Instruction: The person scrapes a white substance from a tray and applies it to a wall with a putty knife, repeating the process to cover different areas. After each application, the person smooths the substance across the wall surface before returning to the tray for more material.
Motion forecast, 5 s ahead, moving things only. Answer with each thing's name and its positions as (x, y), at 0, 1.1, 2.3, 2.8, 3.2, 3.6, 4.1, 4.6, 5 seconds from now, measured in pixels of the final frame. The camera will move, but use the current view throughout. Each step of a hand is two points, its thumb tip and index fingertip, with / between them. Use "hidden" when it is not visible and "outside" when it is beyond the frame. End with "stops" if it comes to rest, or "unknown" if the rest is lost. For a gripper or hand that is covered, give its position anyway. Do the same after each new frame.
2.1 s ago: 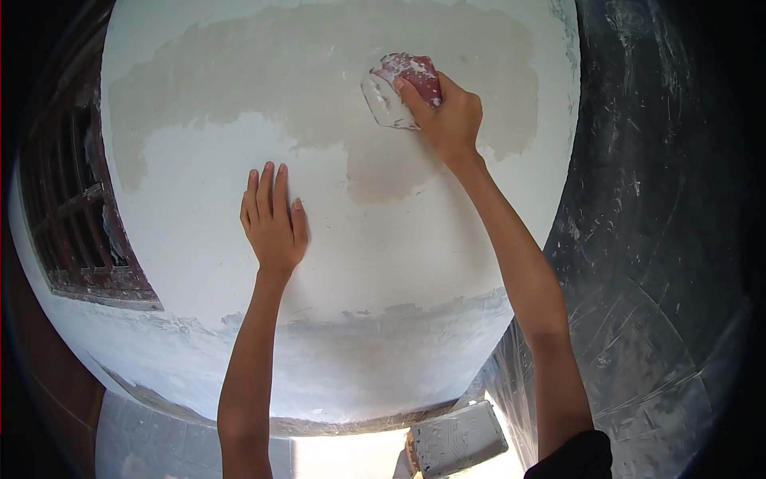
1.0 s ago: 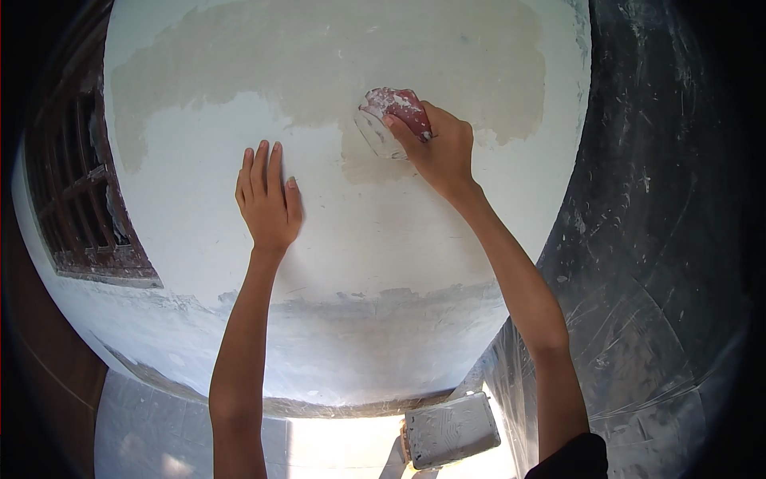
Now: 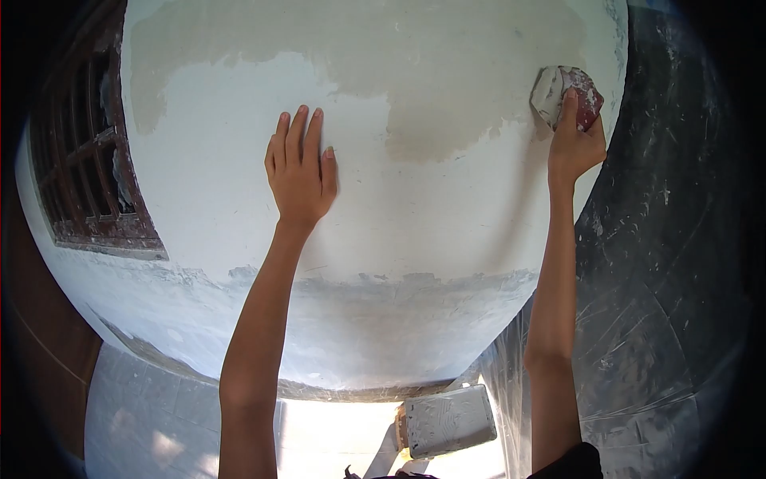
red plastic putty knife: (565, 98) (499, 57) (462, 101) (486, 97) (547, 92) (424, 121) (545, 120) (478, 101) (433, 111)
right hand: (561, 87)/(563, 96) (502, 52)/(513, 74) (461, 99)/(475, 113) (492, 90)/(494, 95) (549, 82)/(553, 99) (422, 118)/(431, 121) (554, 115)/(548, 124) (480, 96)/(493, 114) (428, 120)/(453, 108)

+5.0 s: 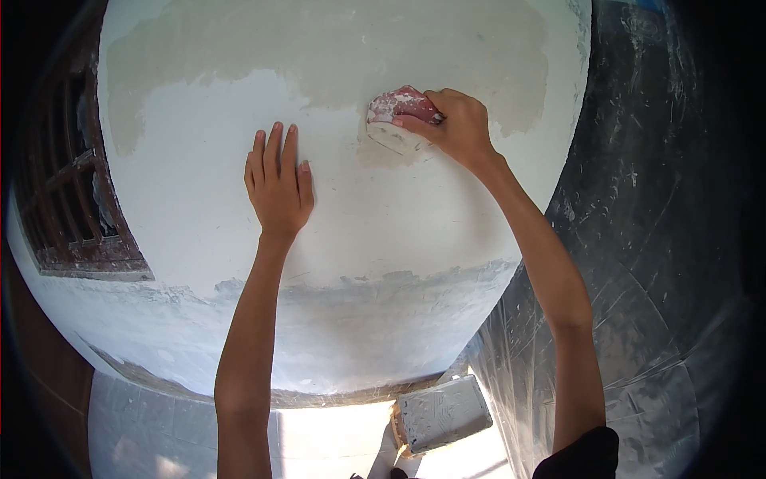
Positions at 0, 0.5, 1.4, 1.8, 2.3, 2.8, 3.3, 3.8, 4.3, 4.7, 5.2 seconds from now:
red plastic putty knife: (401, 117) (431, 80) (438, 84) (425, 96) (427, 107) (515, 162) (479, 349) (481, 382) (461, 397) (453, 388) (447, 393)
right hand: (396, 127)/(420, 113) (430, 81)/(460, 82) (436, 78)/(449, 83) (421, 95)/(457, 98) (422, 103)/(452, 114) (531, 156)/(517, 162) (491, 346)/(483, 347) (485, 380)/(485, 379) (458, 397)/(463, 395) (450, 390)/(453, 388) (445, 396)/(448, 393)

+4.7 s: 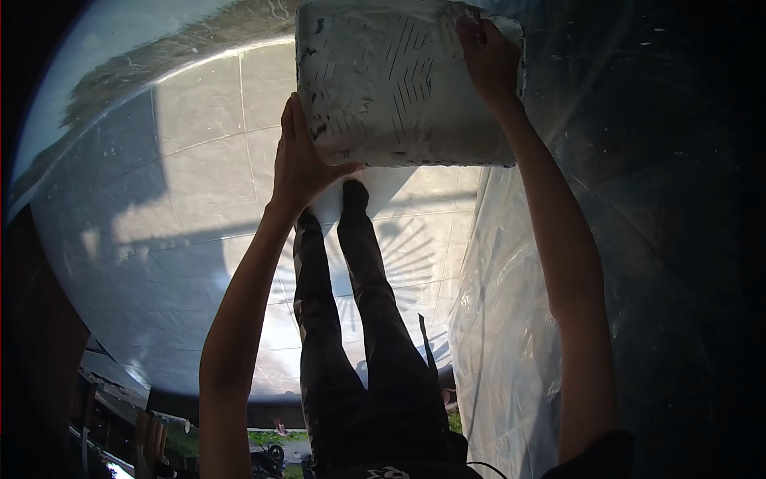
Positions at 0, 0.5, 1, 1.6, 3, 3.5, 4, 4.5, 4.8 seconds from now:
red plastic putty knife: (464, 26) (444, 30) (397, 92) (388, 123) (564, 5) hidden hidden hidden hidden
left hand: (359, 167)/(295, 94) (357, 173)/(296, 97) (355, 172)/(296, 108) (356, 168)/(298, 109) (318, 133)/(225, 40) unknown
right hand: (456, 29)/(463, 27) (437, 35)/(447, 33) (405, 98)/(410, 93) (394, 125)/(394, 112) outside unknown

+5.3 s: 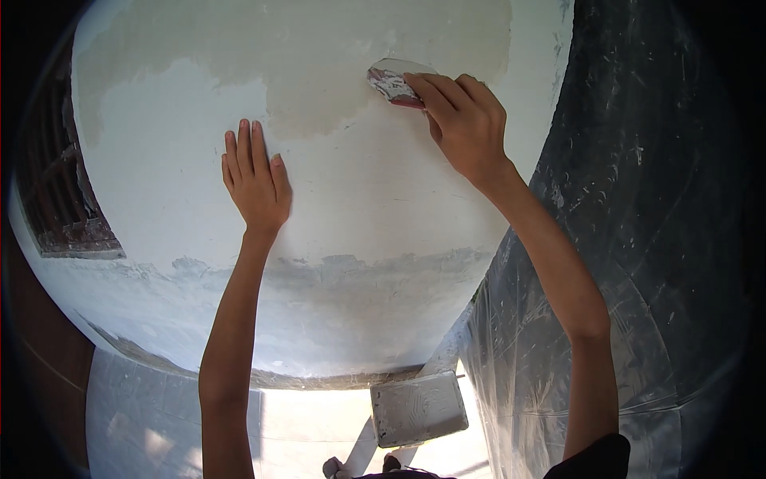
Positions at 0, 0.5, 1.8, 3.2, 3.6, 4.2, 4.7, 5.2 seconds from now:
red plastic putty knife: (400, 81) (403, 102) (394, 82) (426, 60) (413, 167) (411, 170) (382, 158) (379, 120)
right hand: (429, 100)/(415, 82) (425, 112)/(408, 99) (423, 105)/(400, 77) (454, 83)/(432, 56) (433, 182)/(412, 163) (433, 178)/(413, 159) (403, 166)/(380, 155) (376, 124)/(397, 123)

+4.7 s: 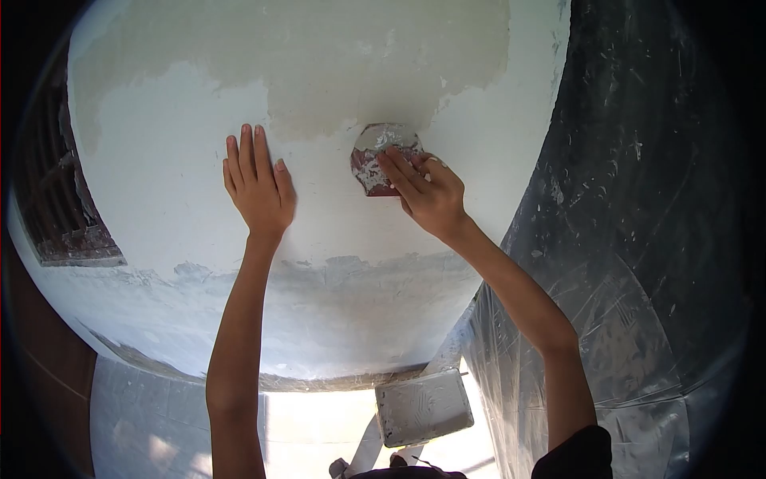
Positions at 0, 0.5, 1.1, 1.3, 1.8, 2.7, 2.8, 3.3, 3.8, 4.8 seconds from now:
red plastic putty knife: (384, 158) (381, 121) (495, 71) (376, 102) (437, 55) (407, 56) (481, 46) (423, 90) (387, 95) (451, 50)
right hand: (405, 166)/(383, 155) (378, 125)/(400, 123) (488, 62)/(499, 73) (366, 105)/(395, 110) (431, 46)/(442, 56) (401, 54)/(432, 62) (475, 38)/(490, 53) (419, 89)/(442, 103) (383, 95)/(412, 109) (449, 41)/(454, 49)

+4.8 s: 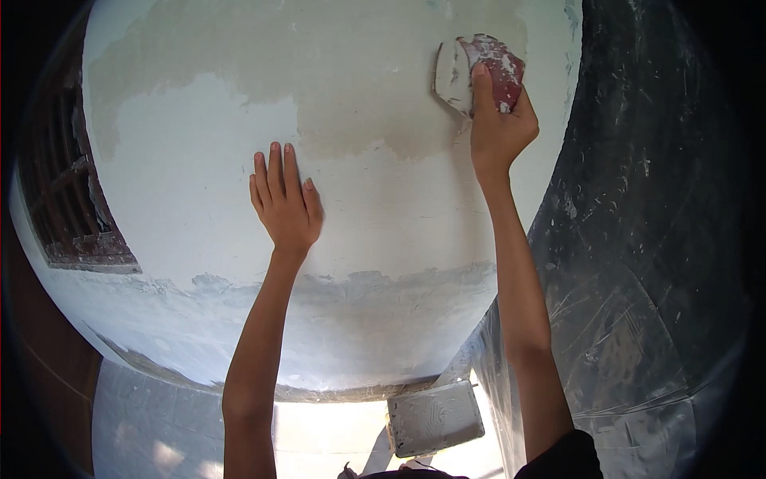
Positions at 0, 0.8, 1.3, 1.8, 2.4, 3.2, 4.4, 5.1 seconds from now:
red plastic putty knife: (478, 75) (402, 119) (448, 89) (528, 69) (497, 255) (461, 407) (436, 434) (428, 437)
left hand: (303, 183)/(287, 147) (303, 182)/(288, 147) (303, 182)/(288, 147) (303, 183)/(289, 148) (331, 264)/(322, 232) (405, 446)/(394, 428) (416, 457)/(391, 437) unknown
right hand: (478, 67)/(479, 74) (401, 119)/(415, 123) (451, 81)/(453, 85) (530, 60)/(540, 73) (513, 249)/(504, 256) (460, 406)/(466, 406) (438, 436)/(440, 435) (428, 436)/(430, 433)

